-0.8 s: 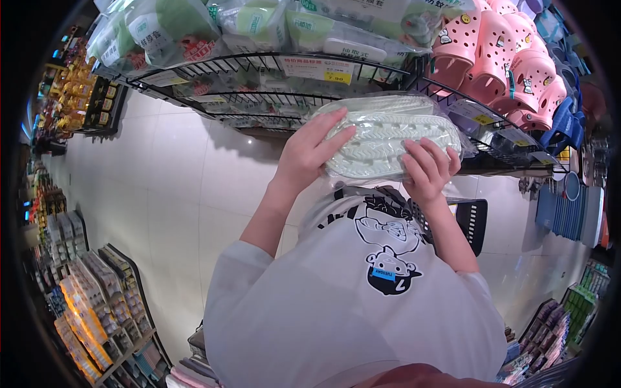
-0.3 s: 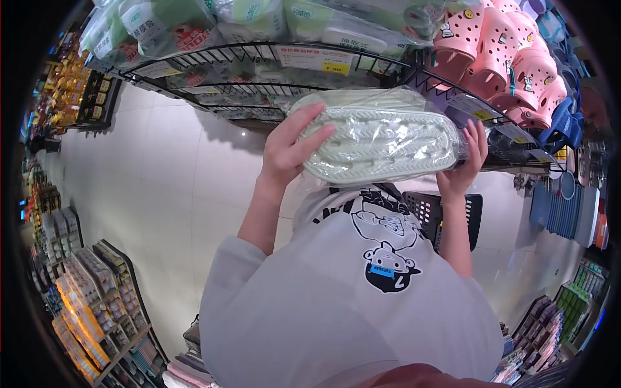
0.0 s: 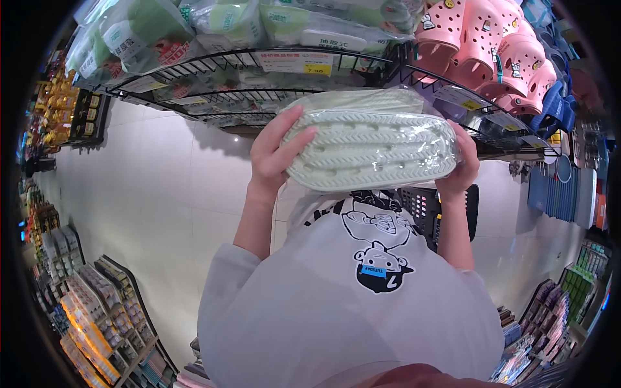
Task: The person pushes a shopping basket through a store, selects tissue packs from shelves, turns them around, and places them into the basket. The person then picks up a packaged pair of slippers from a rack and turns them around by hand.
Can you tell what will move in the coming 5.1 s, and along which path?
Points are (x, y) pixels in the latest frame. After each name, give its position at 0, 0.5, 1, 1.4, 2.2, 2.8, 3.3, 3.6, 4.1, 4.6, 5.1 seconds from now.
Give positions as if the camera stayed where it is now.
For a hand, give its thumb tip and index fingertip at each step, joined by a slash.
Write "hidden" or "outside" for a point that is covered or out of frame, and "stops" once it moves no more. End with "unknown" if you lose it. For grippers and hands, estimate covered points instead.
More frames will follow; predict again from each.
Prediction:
packaged pale green slippers: (369, 140) (355, 145) (349, 148) (343, 153) (361, 144) (370, 148) (374, 149) (372, 145) (370, 140) stops
left hand: (310, 145)/(314, 130) (284, 138)/(278, 126) (285, 142)/(275, 123) (284, 137)/(277, 120) (301, 144)/(293, 131) (316, 170)/(308, 168) (330, 174)/(331, 178) (327, 166)/(328, 162) (324, 157)/(320, 150) stops
right hand: (424, 146)/(459, 131) (426, 168)/(461, 159) (420, 156)/(431, 152) (421, 155)/(430, 162) (444, 166)/(456, 162) (446, 173)/(472, 173) (462, 128)/(419, 121) (442, 130)/(425, 115) (440, 135)/(425, 118) stops

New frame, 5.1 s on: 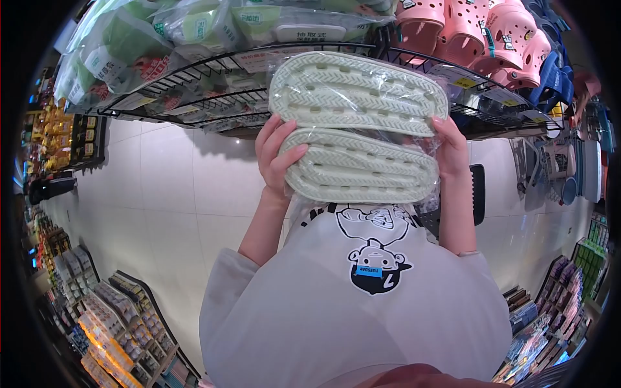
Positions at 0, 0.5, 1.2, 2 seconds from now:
packaged pale green slippers: (359, 129) (358, 129) (402, 154) (449, 216)
left hand: (310, 153)/(302, 147) (316, 152)/(305, 144) (371, 163)/(365, 153) (440, 237)/(433, 229)
right hand: (436, 120)/(417, 101) (430, 116)/(412, 102) (456, 143)/(459, 118) (478, 195)/(474, 172)

